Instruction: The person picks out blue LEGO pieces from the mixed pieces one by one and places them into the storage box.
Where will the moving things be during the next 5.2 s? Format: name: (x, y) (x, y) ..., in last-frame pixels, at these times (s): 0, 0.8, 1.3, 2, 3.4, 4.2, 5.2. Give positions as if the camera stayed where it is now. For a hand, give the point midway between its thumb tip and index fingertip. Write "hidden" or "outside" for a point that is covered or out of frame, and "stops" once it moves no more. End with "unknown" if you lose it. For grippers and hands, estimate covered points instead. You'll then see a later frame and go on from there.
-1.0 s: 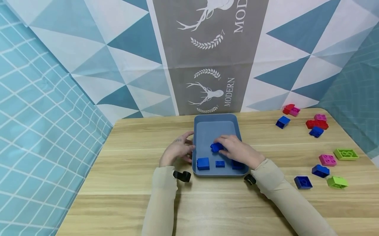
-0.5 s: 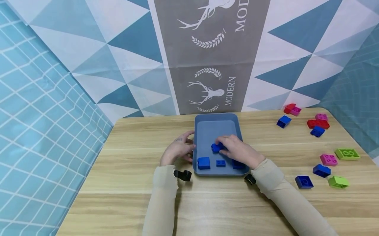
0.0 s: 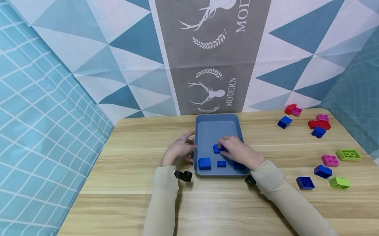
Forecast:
blue LEGO brick: hidden hidden (276, 180) (276, 180) (275, 174) (264, 158) (227, 140)
right hand: (218, 152) (220, 145) (236, 138) (265, 153) (273, 177) (260, 165) (223, 145)

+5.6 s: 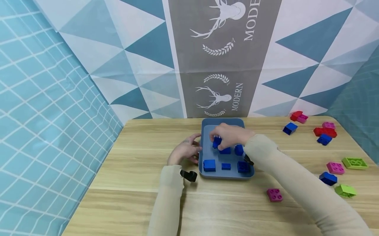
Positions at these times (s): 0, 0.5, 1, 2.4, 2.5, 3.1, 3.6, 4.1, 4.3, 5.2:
blue LEGO brick: (217, 142) (208, 149) (206, 151) (210, 151) stops
dark blue square LEGO brick: hidden (311, 187) (311, 187) (311, 187) (311, 187) (311, 187) (311, 187) (308, 184) (305, 181) (273, 151)
right hand: (213, 147) (206, 152) (205, 153) (265, 140) (271, 142) (305, 179) (308, 192) (304, 188) (299, 184) (267, 152)

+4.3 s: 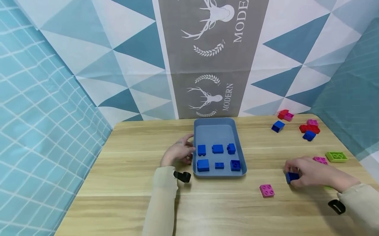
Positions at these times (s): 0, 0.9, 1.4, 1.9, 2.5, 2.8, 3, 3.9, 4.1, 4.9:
dark blue square LEGO brick: (293, 177) (263, 149) (244, 132) (231, 132) (227, 134) stops
right hand: (287, 180) (257, 150) (239, 134) (226, 133) (223, 135) (223, 135) (224, 135) (228, 130) (236, 128) (276, 138)

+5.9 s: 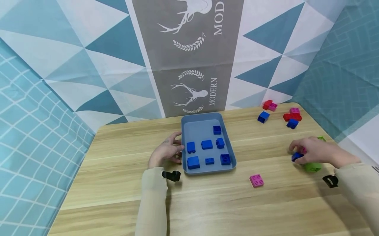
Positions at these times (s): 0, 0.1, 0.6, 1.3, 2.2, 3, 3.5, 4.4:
blue LEGO brick: (297, 157) (297, 157) (291, 154) (240, 128) (205, 127) (203, 131) stops
right hand: (291, 159) (291, 159) (286, 155) (236, 131) (201, 129) (200, 134) stops

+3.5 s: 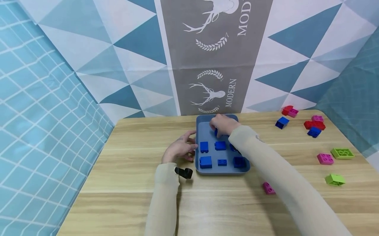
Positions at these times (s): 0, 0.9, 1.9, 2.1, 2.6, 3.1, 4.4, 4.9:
blue LEGO brick: (314, 132) (314, 132) (314, 132) (314, 132) (314, 132) (317, 133) (311, 125) (281, 111)
right hand: (213, 135) (214, 135) (268, 119) (293, 119) (309, 127) (317, 134) (310, 128) (280, 113)

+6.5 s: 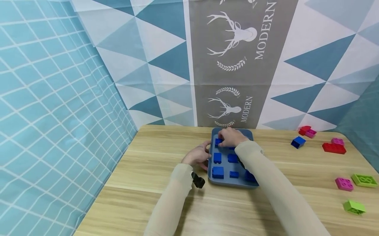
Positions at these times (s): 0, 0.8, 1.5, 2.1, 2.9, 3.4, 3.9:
blue LEGO brick: (298, 142) (298, 142) (298, 141) (298, 140) (289, 137) (267, 128) hidden
right hand: (216, 143) (221, 141) (271, 131) (294, 141) (286, 137) (262, 128) unknown

